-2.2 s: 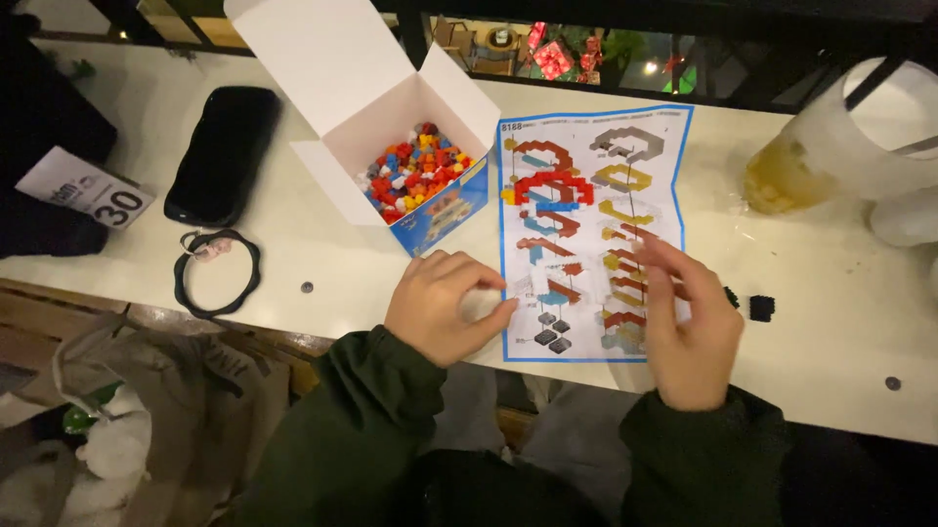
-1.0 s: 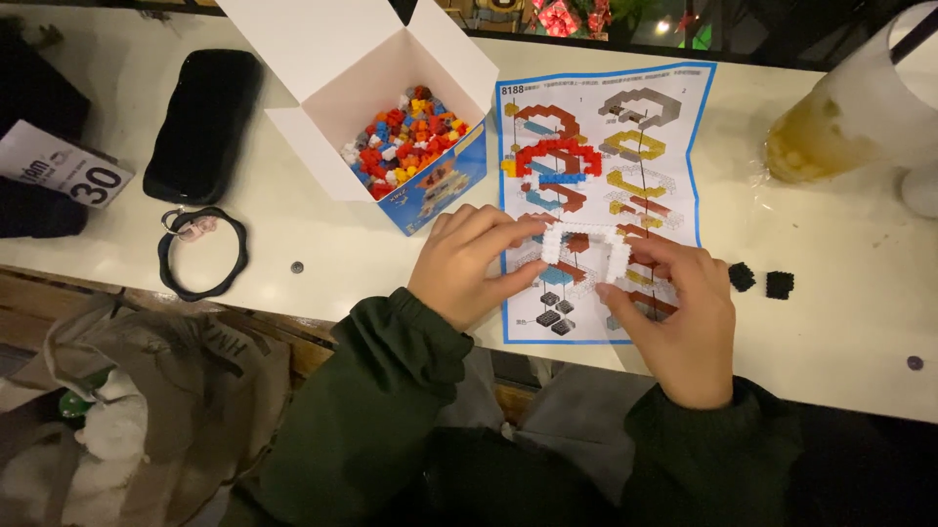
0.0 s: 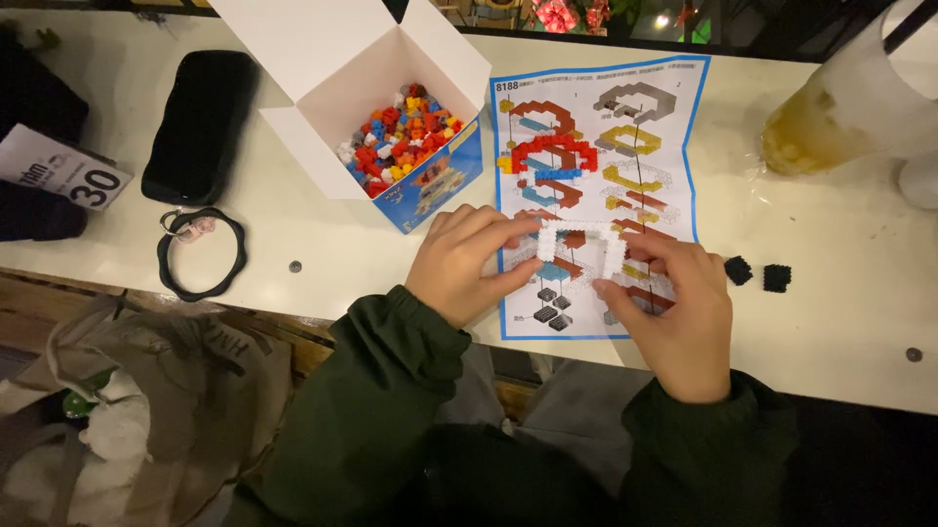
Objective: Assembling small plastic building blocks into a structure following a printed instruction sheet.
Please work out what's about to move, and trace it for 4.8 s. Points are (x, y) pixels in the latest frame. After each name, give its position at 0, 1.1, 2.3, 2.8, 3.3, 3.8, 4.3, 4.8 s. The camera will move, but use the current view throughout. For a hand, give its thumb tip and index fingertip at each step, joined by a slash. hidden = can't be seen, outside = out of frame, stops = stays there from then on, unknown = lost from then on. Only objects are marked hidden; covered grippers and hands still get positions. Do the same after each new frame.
white U-shaped block assembly: (582, 240) (625, 209) stops
left hand: (534, 261)/(538, 225) (542, 283)/(539, 219) (544, 287)/(528, 249) (543, 287)/(531, 246) (544, 288)/(530, 245) (544, 288)/(531, 244) (544, 288)/(534, 248) (544, 286)/(542, 245)
right hand: (601, 287)/(632, 242) (625, 262)/(664, 232) stops

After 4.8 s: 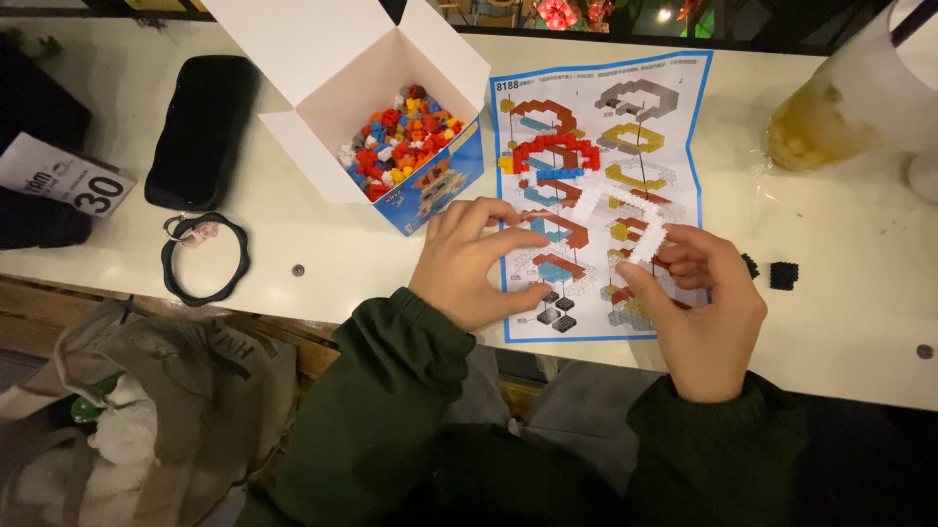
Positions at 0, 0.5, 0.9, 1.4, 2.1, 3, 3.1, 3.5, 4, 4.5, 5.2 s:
white U-shaped block assembly: (626, 208) (626, 207) (624, 207) (624, 207) (625, 207) (625, 207) (625, 207) (625, 207) (609, 223) (606, 196) (592, 192)
left hand: (547, 286)/(545, 245) (546, 286)/(543, 246) (546, 288)/(543, 245) (547, 286)/(543, 246) (546, 287)/(541, 247) (548, 287)/(542, 245) (548, 288)/(538, 249) (547, 288)/(532, 255) (562, 236)/(561, 199) (569, 203)/(573, 192) (571, 203)/(575, 191)
right hand: (624, 266)/(666, 234) (625, 266)/(666, 234) (623, 266)/(664, 235) (623, 267)/(665, 235) (623, 266)/(665, 236) (623, 266)/(665, 236) (621, 266)/(665, 236) (623, 267)/(666, 237) (613, 283)/(654, 243) (614, 213)/(613, 173) (592, 198)/(587, 190)

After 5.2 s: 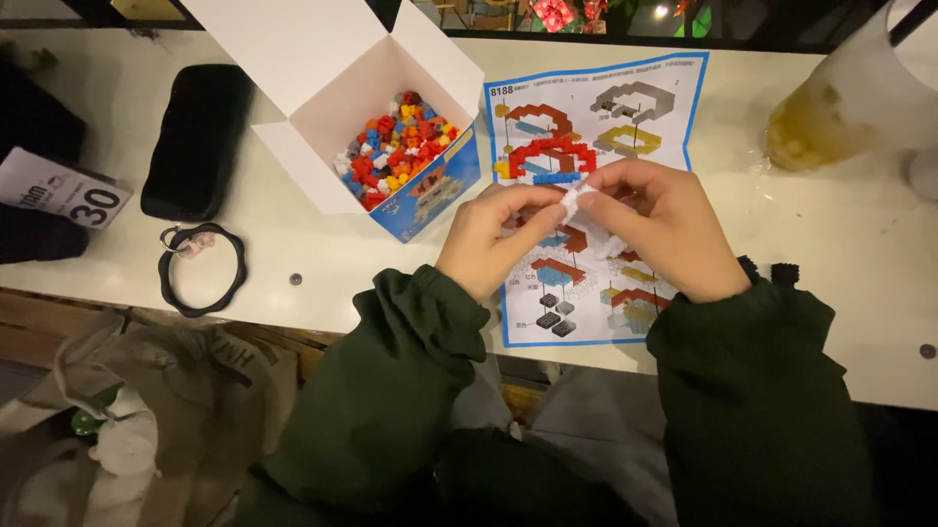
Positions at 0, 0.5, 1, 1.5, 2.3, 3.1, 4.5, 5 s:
white U-shaped block assembly: (583, 198) (576, 197) (579, 202) (599, 228) (597, 230) (598, 228) (583, 166) (580, 174)
left hand: (562, 209)/(567, 197) (555, 207)/(565, 200) (557, 212)/(566, 205) (554, 210)/(558, 202) (552, 208)/(557, 196) (552, 210)/(559, 198) (523, 190)/(530, 180) (520, 192)/(534, 186)
right hand: (583, 204)/(578, 195) (571, 209)/(571, 204) (580, 209)/(582, 198) (579, 211)/(576, 203) (584, 206)/(574, 204) (582, 208)/(576, 203) (634, 187)/(622, 152) (630, 197)/(621, 163)

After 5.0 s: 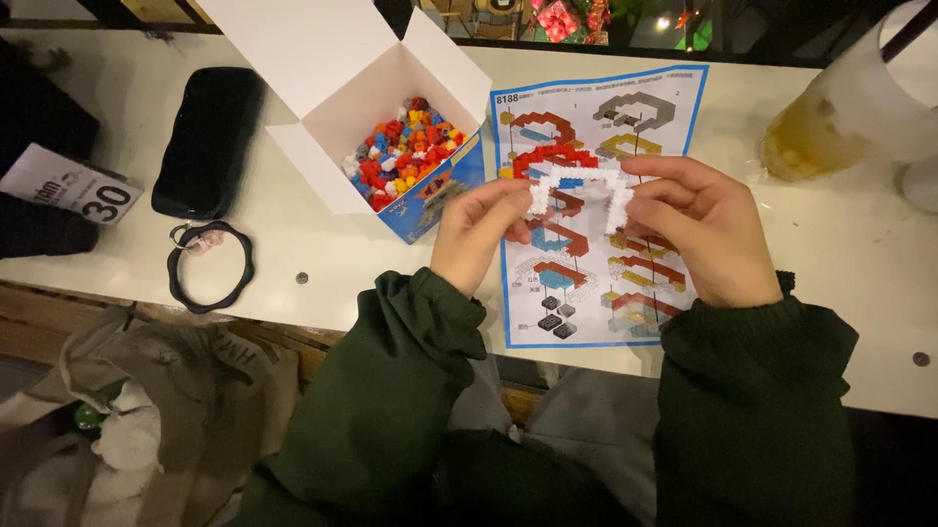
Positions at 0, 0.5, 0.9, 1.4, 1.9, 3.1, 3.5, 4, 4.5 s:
white U-shaped block assembly: (583, 180) (586, 188) (590, 186) (582, 210) (580, 212) (577, 210) (582, 205) (553, 222) (550, 244)
red, blue and yellow block assembly: (553, 161) (553, 161) (553, 161) (553, 161) (553, 161) (553, 161) (553, 161) (553, 161) (575, 189)
left hand: (525, 196)/(538, 191) (538, 199)/(538, 202) (530, 211)/(542, 191) (521, 296)/(527, 264) (521, 295)/(519, 268) (381, 115)/(378, 117) (373, 147)/(370, 149) (534, 236)/(556, 205) (537, 213)/(544, 192)
right hand: (631, 203)/(623, 170) (626, 209)/(618, 175) (628, 206)/(620, 173) (620, 214)/(625, 195) (619, 213)/(622, 198) (617, 215)/(620, 202) (620, 217)/(621, 203) (570, 236)/(560, 183) (561, 248)/(550, 230)

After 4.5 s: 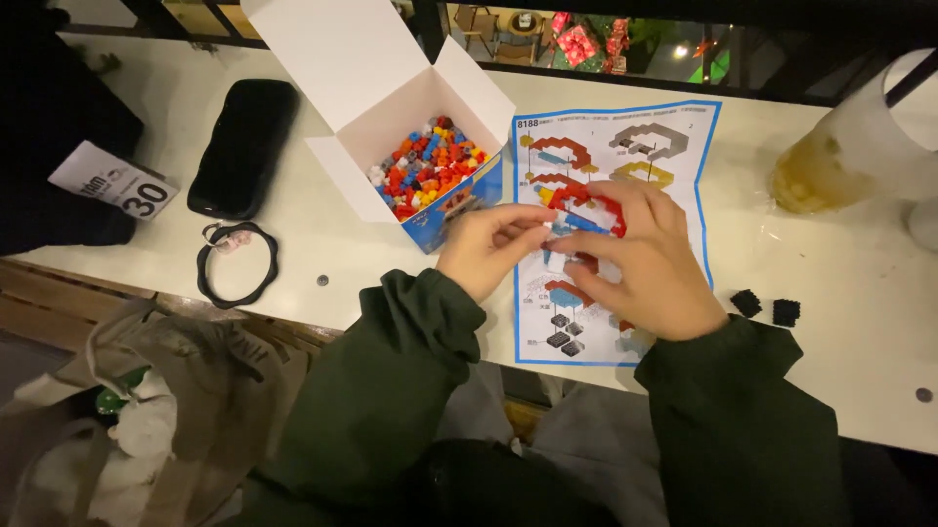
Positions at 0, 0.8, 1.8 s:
white U-shaped block assembly: (558, 261) (585, 265) (581, 276)
red, blue and yellow block assembly: (585, 209) (571, 196) (571, 196)
left hand: (547, 230)/(555, 211) (561, 245)/(570, 216) (555, 246)/(559, 210)
right hand: (569, 265)/(559, 247) (573, 249)/(568, 224) (576, 247)/(559, 228)

